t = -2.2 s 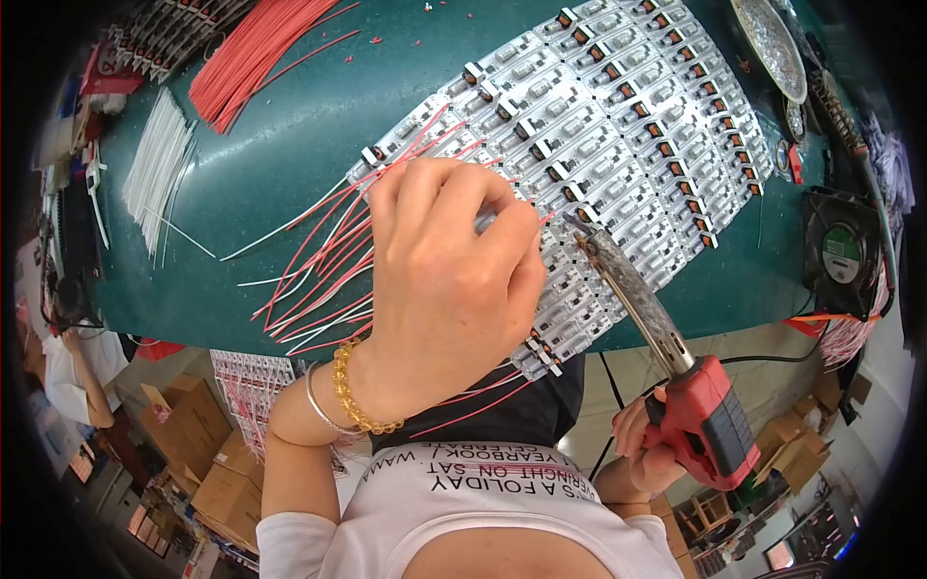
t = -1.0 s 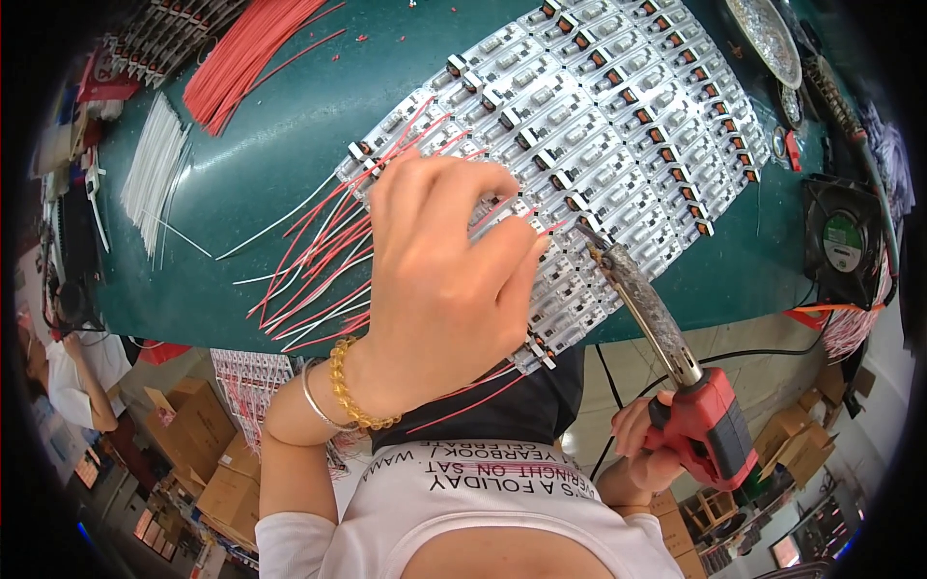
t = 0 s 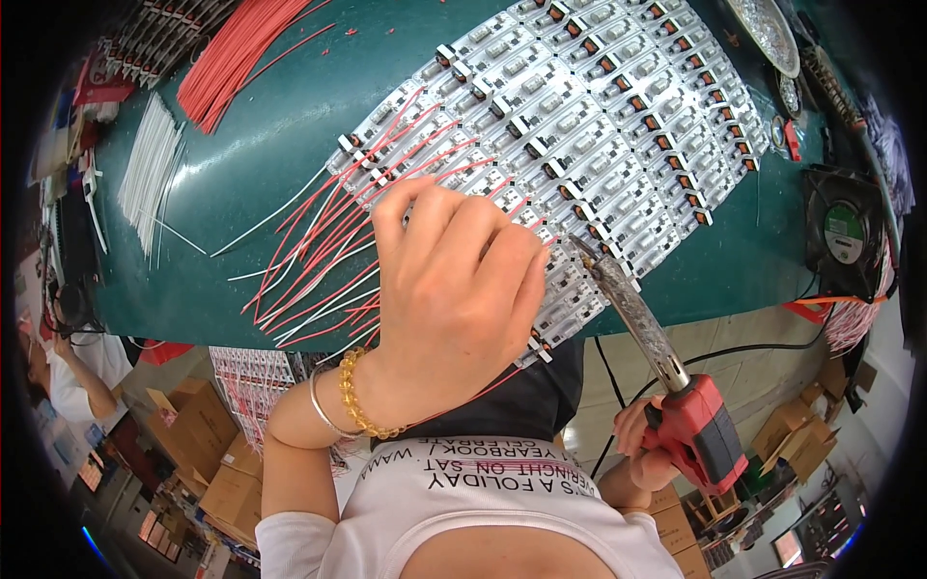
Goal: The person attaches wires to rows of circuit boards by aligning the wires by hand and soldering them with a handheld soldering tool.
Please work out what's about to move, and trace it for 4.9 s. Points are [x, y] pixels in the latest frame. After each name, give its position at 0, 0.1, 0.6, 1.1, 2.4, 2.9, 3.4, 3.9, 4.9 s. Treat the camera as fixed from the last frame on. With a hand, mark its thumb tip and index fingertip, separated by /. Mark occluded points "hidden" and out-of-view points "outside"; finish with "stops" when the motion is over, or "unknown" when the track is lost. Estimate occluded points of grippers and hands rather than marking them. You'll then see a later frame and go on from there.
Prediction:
red soldering gun: [685, 404] [686, 401] [709, 387] [704, 383] [713, 382] [721, 386] [719, 376] [716, 395] [685, 412]
short red wire: [516, 256] [511, 259] [491, 275] [491, 275] [491, 275] [491, 275] [491, 275] hidden hidden
small bunch of red wires: hidden hidden hidden [276, 15] [319, 17] [148, 60] [151, 27] [438, 250] [466, 288]
right hand: [658, 477]/[655, 382] [656, 478]/[654, 379] [685, 454]/[679, 368] [679, 446]/[674, 364] [683, 447]/[677, 361] [690, 445]/[684, 365] [690, 441]/[686, 361] [682, 467]/[681, 369] [652, 478]/[654, 421]

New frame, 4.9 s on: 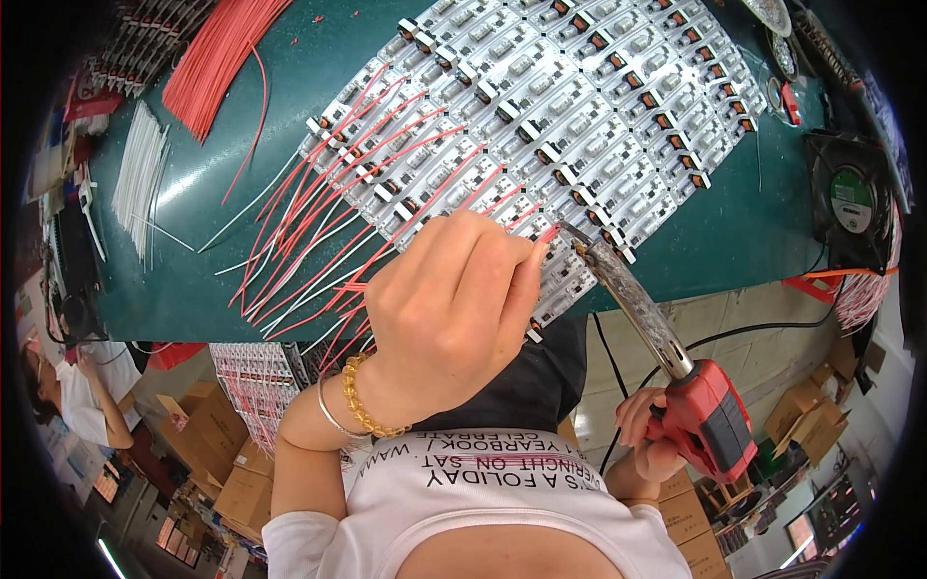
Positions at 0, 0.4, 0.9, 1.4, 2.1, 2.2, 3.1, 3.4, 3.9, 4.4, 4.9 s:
red soldering gun: [694, 394] [697, 396] [710, 407] [688, 402] [704, 415] [701, 416] [692, 416] [699, 418] [693, 417] [691, 417] [711, 407]
small bunch of red wires: [449, 265] [451, 263] [461, 276] [460, 276] [472, 295] [472, 295] [475, 296] [468, 303] [432, 309] stops
left hand: [524, 247]/[510, 261] [528, 245]/[513, 259] [540, 263]/[530, 270] [534, 259]/[524, 273] [557, 284]/[549, 282] [559, 280]/[551, 282] [558, 271]/[545, 287] [528, 292]/[549, 284] [569, 288]/[578, 289] [567, 287]/[571, 293] [559, 300]/[570, 299]
right hand: [659, 466]/[662, 404] [659, 467]/[655, 414] [675, 481]/[668, 379] [653, 469]/[652, 424] [666, 495]/[669, 390] [665, 491]/[662, 412] [658, 475]/[644, 448] [669, 475]/[651, 426] [661, 479]/[661, 407] [651, 471]/[653, 433] [690, 460]/[671, 400]

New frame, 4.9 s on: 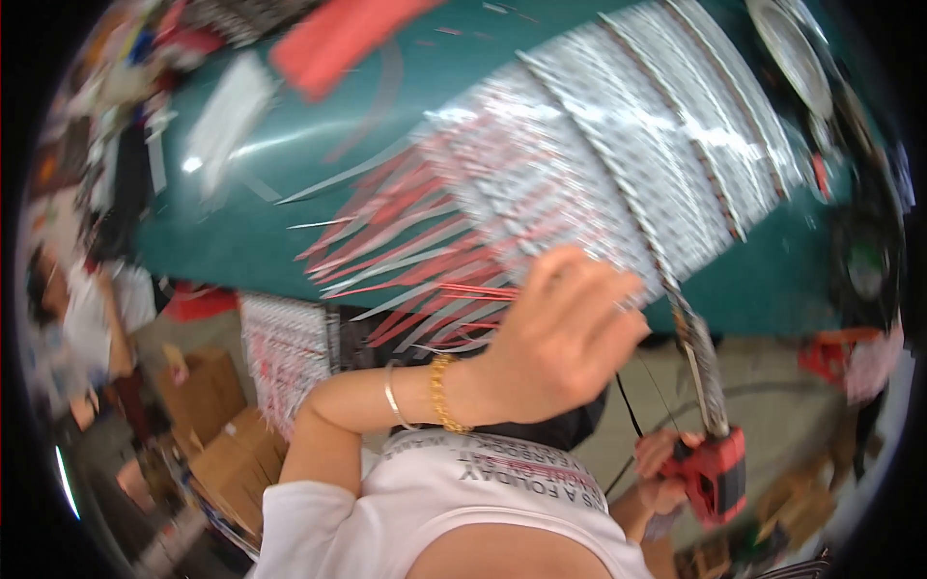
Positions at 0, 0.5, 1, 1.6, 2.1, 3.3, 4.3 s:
red soldering gun: [713, 449] [755, 405] [761, 407] [893, 228] [876, 309] [718, 237] [742, 279]
small bunch of white wires: hidden hidden [240, 111] [193, 132] [194, 97] [411, 135] [421, 144]
left hand: [603, 315]/[614, 312] [251, 191]/[247, 175] [242, 123]/[239, 116] [193, 123]/[201, 108] [234, 123]/[234, 117] [471, 106]/[450, 109] [478, 116]/[464, 115]
right hand: [686, 496]/[677, 438] [707, 467]/[725, 389] [709, 466]/[733, 387] [868, 241]/[861, 217] [839, 353]/[842, 279] [694, 360]/[685, 279] [701, 405]/[708, 291]

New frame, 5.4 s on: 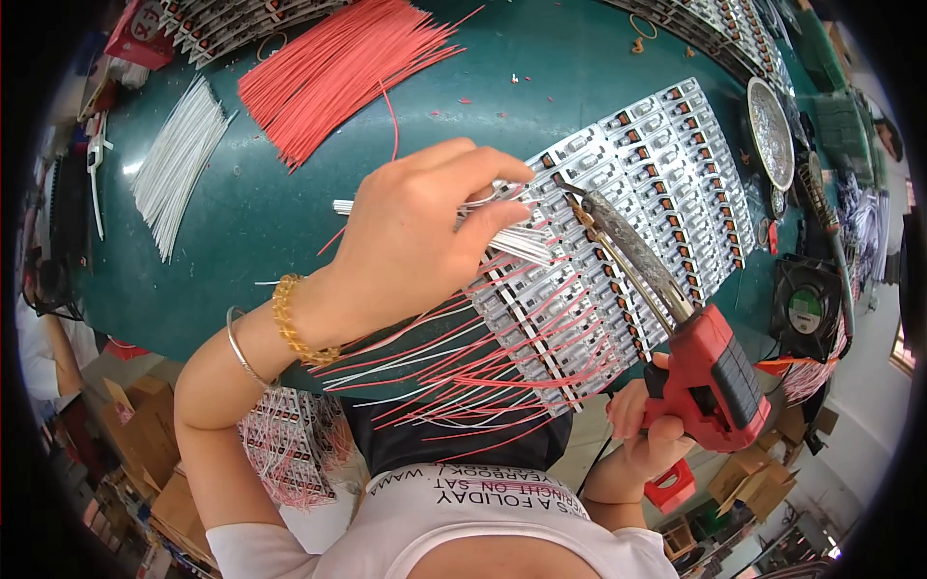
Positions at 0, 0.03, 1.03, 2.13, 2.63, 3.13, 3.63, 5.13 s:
red soldering gun: [701, 345] [701, 346] [694, 353] [686, 360] [700, 375] [697, 380] [689, 379] [684, 376]
small bunch of white wires: [443, 226] [445, 228] [449, 242] [452, 243] [469, 251] [469, 269] [469, 263] [467, 261]
left hand: [496, 202]/[491, 196] [499, 208]/[496, 200] [512, 220]/[506, 222] [527, 234]/[513, 238] [528, 236]/[521, 233] [527, 264]/[519, 260] [527, 252]/[522, 255] [530, 247]/[520, 250]
right hand: [662, 436]/[666, 352] [665, 437]/[667, 352] [665, 442]/[660, 354] [663, 444]/[651, 374] [670, 457]/[662, 366] [673, 459]/[667, 363] [669, 457]/[653, 384] [660, 453]/[646, 390]

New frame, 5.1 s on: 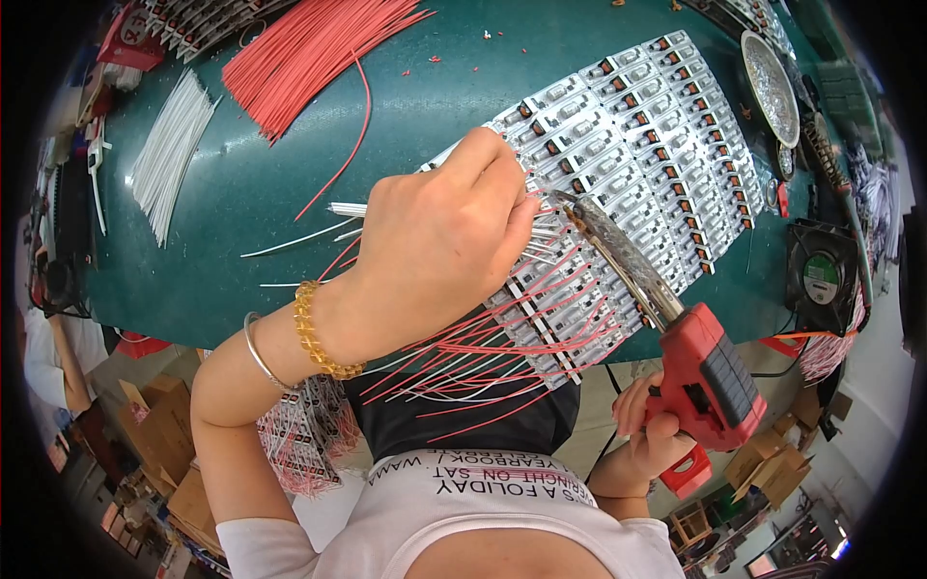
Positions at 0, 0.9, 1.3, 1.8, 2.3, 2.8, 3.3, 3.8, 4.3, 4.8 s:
red soldering gun: [692, 345] [710, 363] [697, 365] [695, 366] [698, 367] [712, 377] [695, 378] [694, 380] [708, 391] [689, 395]
small bunch of white wires: [445, 221] [458, 223] [456, 236] [454, 239] [456, 238] [480, 240] [469, 258] [475, 260] stops
left hand: [512, 204]/[499, 206] [513, 208]/[503, 204] [527, 229]/[518, 225] [531, 224]/[518, 226] [534, 223]/[517, 221] [532, 226]/[522, 219] [543, 243]/[530, 242] unknown
right hand: [667, 431]/[652, 362] [681, 446]/[671, 351] [678, 450]/[664, 360] [672, 451]/[662, 371] [674, 453]/[667, 360] [685, 457]/[673, 358] [680, 458]/[664, 377] [671, 460]/[665, 370] [684, 467]/[672, 373] [664, 464]/[654, 403]

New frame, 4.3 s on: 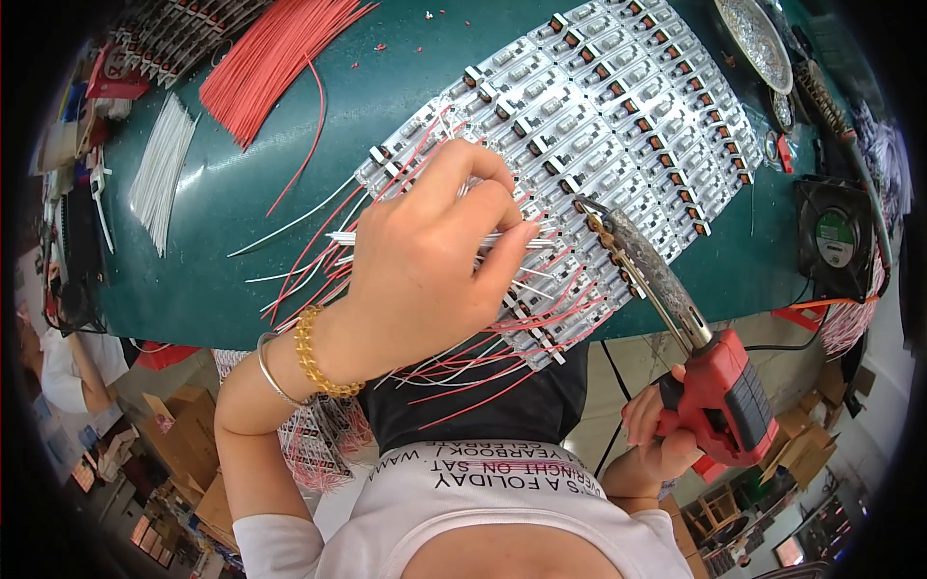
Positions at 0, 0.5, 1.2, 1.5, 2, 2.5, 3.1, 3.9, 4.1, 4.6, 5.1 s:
red soldering gun: [713, 369] [694, 374] [687, 374] [707, 377] [713, 373] [720, 391] [697, 395] [689, 395] [693, 396] [706, 410] [693, 404]
small bunch of white wires: [442, 240] [441, 243] [442, 242] [447, 240] [455, 237] [443, 279] [459, 280] [461, 283] [461, 284] [472, 292] [473, 291]
right hand: [686, 456]/[673, 350] [665, 452]/[657, 384] [662, 456]/[660, 362] [677, 463]/[675, 362] [684, 458]/[674, 356] [692, 465]/[676, 368] [666, 470]/[652, 393] [659, 465]/[652, 379] [665, 470]/[656, 381] [679, 482]/[674, 388] [669, 477]/[660, 394]

